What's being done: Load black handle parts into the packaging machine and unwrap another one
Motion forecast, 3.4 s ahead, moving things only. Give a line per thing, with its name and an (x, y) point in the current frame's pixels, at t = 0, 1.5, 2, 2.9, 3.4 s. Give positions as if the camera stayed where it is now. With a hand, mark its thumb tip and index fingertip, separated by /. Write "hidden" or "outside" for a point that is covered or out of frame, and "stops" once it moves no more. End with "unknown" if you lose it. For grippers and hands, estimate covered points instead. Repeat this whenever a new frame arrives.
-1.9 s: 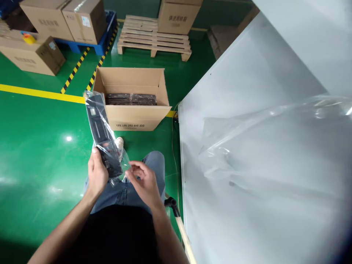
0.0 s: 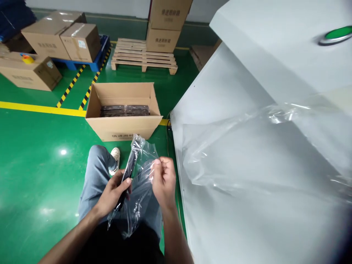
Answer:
black plastic handle part: (128, 176) (116, 174) (105, 170) (106, 161) (117, 100)
clear plastic bag: (140, 183) (141, 167) (139, 165) (140, 156) (138, 109)
left hand: (132, 176)/(130, 180) (116, 170)/(117, 166) (101, 166)/(112, 175) (110, 159)/(110, 160) (122, 100)/(119, 103)
right hand: (157, 159)/(154, 163) (165, 158)/(162, 161) (167, 157)/(166, 163) (165, 152)/(162, 154) (162, 104)/(160, 108)

